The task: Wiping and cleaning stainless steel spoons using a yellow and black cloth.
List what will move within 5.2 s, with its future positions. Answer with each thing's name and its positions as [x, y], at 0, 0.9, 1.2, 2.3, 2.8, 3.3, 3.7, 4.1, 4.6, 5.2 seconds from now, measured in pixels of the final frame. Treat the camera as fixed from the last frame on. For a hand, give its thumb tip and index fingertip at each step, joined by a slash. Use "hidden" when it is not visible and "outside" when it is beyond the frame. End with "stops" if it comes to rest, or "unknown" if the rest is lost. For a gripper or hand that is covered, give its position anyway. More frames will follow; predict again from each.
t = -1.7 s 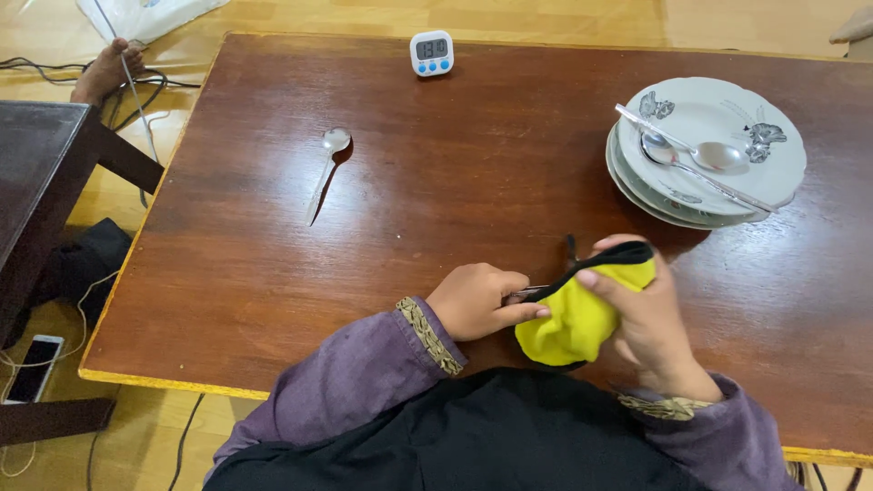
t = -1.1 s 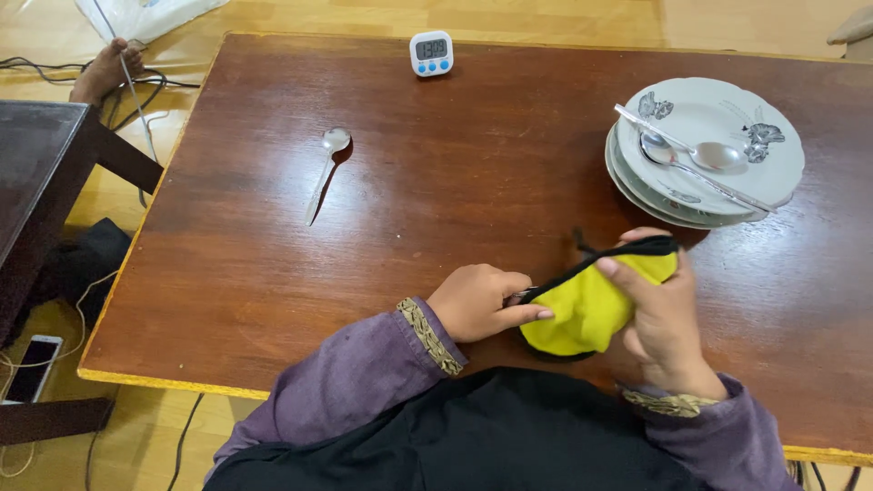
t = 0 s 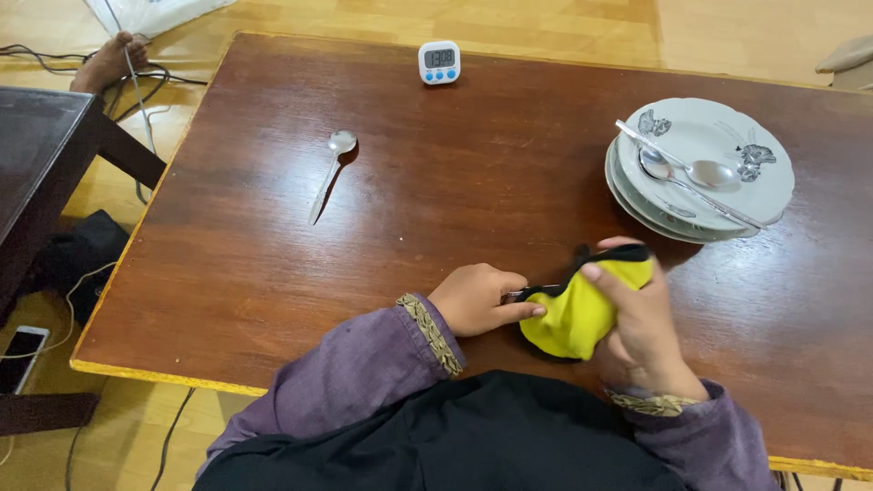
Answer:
stainless steel spoon: [539, 289] [537, 289] [517, 294] [536, 281] [537, 281] [536, 287] [525, 289] [537, 285] [527, 284] [553, 278]
left hand: [541, 312]/[513, 307] [541, 311]/[513, 306] [541, 313]/[510, 309] [534, 306]/[515, 302] [535, 302]/[519, 298] [539, 310]/[512, 308] [542, 311]/[513, 307] [540, 310]/[515, 304] [541, 305]/[514, 305] [535, 285]/[525, 291]
right hand: [592, 269]/[608, 246] [589, 270]/[610, 238] [614, 260]/[638, 227] [568, 276]/[596, 239] [569, 274]/[591, 238] [580, 278]/[597, 248] [596, 267]/[611, 245] [589, 270]/[602, 251] [602, 269]/[613, 251] [594, 274]/[608, 245]

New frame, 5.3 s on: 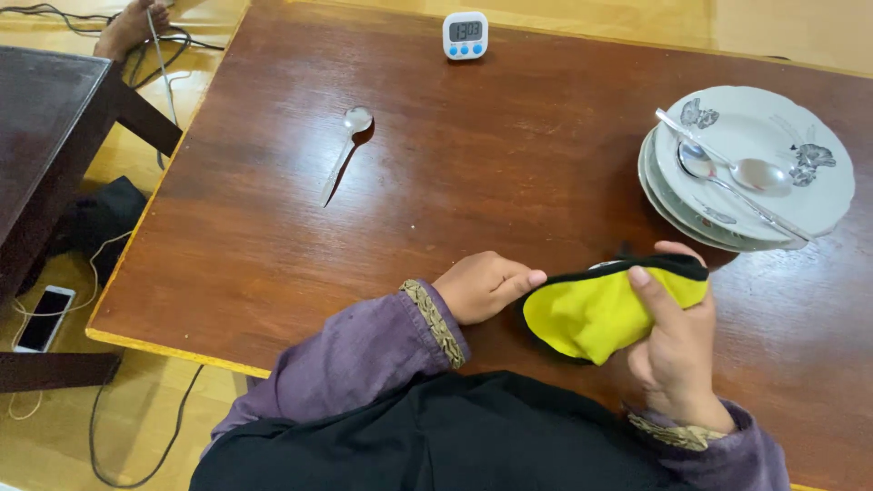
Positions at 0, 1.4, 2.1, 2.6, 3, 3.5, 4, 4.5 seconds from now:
yellow and black cloth: [604, 307] [580, 323] [567, 327] [571, 323] [570, 318] [577, 318] [586, 317] [592, 315]
left hand: [540, 276]/[519, 295] [546, 296]/[533, 306] [541, 289]/[530, 303] [546, 313]/[514, 310] [549, 317]/[519, 314] [550, 319]/[513, 313] [548, 321]/[526, 315] [551, 330]/[539, 317]
right hand: [629, 276]/[653, 246] [599, 292]/[621, 259] [583, 300]/[607, 270] [584, 298]/[611, 264] [573, 302]/[601, 262] [583, 300]/[613, 274] [595, 296]/[614, 279] [607, 294]/[632, 275]

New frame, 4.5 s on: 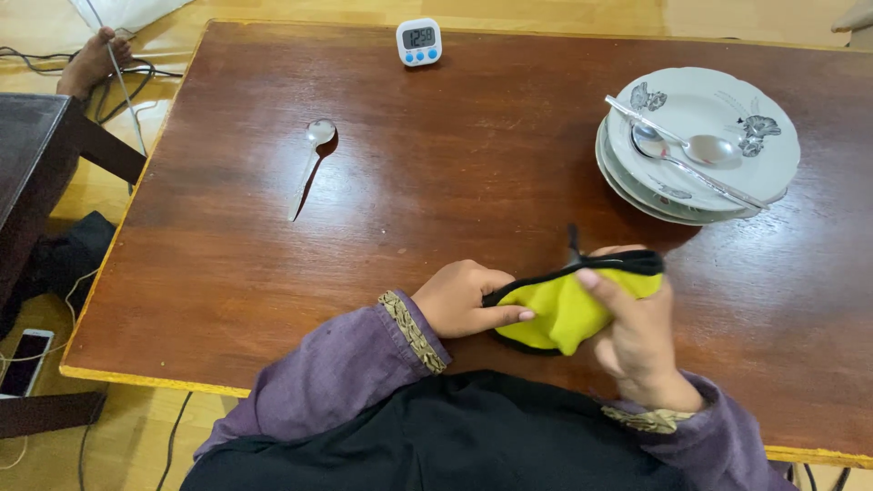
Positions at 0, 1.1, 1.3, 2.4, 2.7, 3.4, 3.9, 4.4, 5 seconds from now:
yellow and black cloth: [569, 301] [562, 296] [560, 291] [577, 291] [562, 297] [578, 289] [559, 295] [560, 294] [580, 287]
left hand: [529, 320]/[519, 308] [522, 308]/[518, 297] [522, 308]/[516, 301] [530, 308]/[526, 299] [527, 304]/[514, 299] [530, 306]/[527, 294] [527, 304]/[518, 297] [520, 302]/[512, 293] [529, 305]/[518, 296]
right hand: [581, 280]/[604, 259] [583, 263]/[592, 247] [568, 266]/[581, 246] [600, 262]/[610, 249] [575, 272]/[585, 255] [596, 261]/[618, 227] [561, 280]/[589, 234] [568, 278]/[595, 234] [595, 263]/[628, 222]

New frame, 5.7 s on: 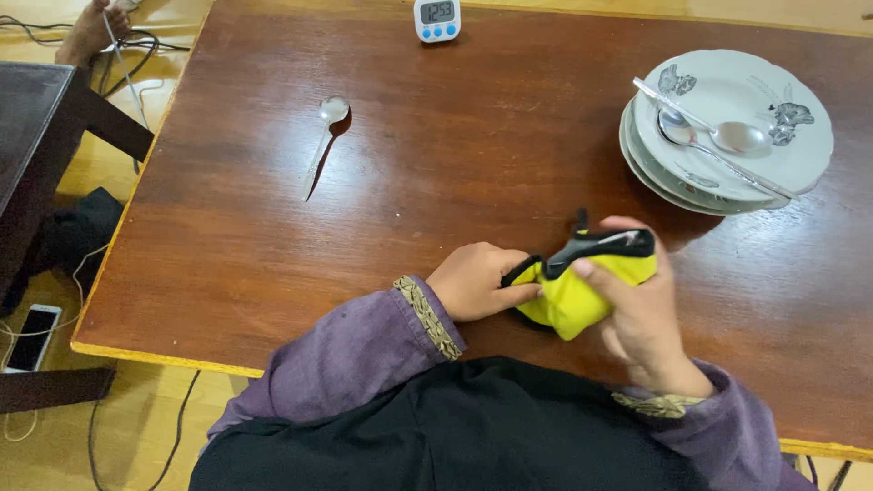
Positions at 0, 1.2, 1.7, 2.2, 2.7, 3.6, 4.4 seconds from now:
yellow and black cloth: [576, 285] [573, 288] [598, 279] [596, 279] [581, 284] [575, 287] [597, 280]
right hand: [587, 261]/[613, 221] [578, 273]/[616, 217] [623, 251]/[664, 209] [619, 252]/[660, 204] [586, 269]/[619, 221] [576, 271]/[608, 225] [621, 257]/[659, 211]

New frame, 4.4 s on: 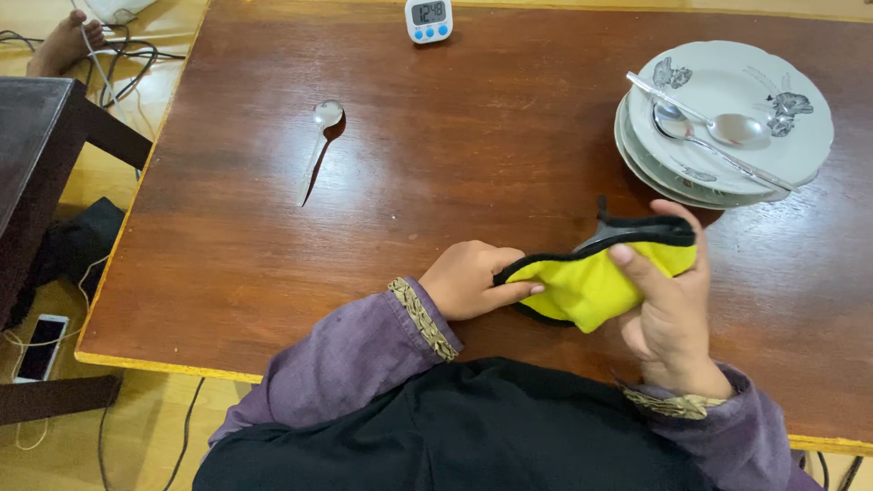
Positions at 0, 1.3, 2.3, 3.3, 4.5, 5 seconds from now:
yellow and black cloth: [595, 277] [607, 277] [570, 281] [589, 295] [588, 307] [585, 299]
stainless steel spoon: hidden hidden [569, 251] [562, 264] [550, 267] [539, 253]
left hand: [541, 291]/[529, 282] [545, 297]/[526, 286] [529, 290]/[524, 276] [535, 273]/[525, 276] [528, 272]/[533, 266] [515, 250]/[517, 248]
right hand: [618, 253]/[656, 206] [638, 248]/[679, 201] [565, 268]/[596, 221] [597, 268]/[611, 220] [573, 277]/[573, 230] [591, 267]/[600, 226]

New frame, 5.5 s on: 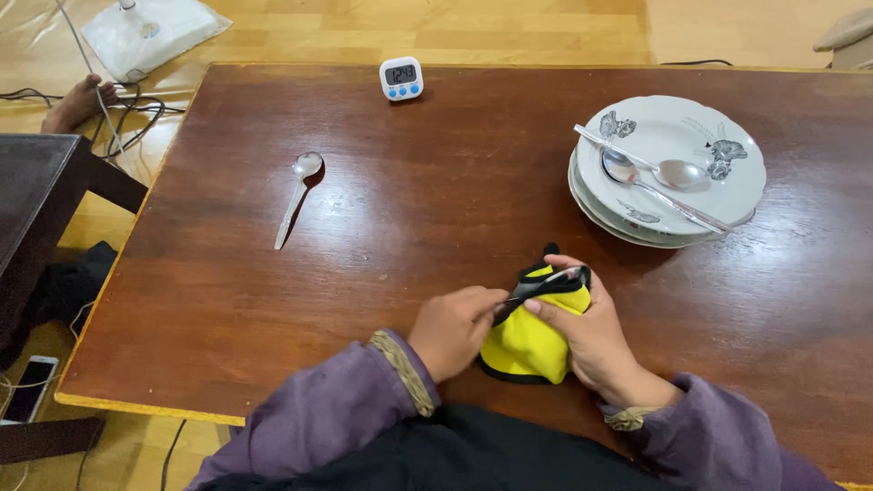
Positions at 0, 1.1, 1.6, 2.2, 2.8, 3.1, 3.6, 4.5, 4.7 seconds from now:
yellow and black cloth: [532, 329] [568, 314] [567, 323] [582, 314] [545, 328] [547, 330] [575, 323] [559, 335] [591, 315]
stainless steel spoon: [520, 296] [533, 299] [534, 298] [517, 298] [514, 312] [519, 312] [517, 306] [514, 306] [493, 273]
left hand: [498, 311]/[507, 302] [491, 315]/[497, 307] [488, 314]/[493, 305] [469, 308]/[477, 306] [504, 325]/[491, 327] [507, 318]/[491, 327] [493, 310]/[469, 315] [491, 307]/[468, 310] [467, 283]/[456, 292]
right hand: [533, 303]/[546, 260] [586, 283]/[604, 239] [575, 295]/[598, 239] [595, 280]/[613, 231] [537, 314]/[556, 261] [543, 316]/[562, 264] [588, 290]/[600, 252] [565, 305]/[576, 263] [609, 279]/[625, 244]

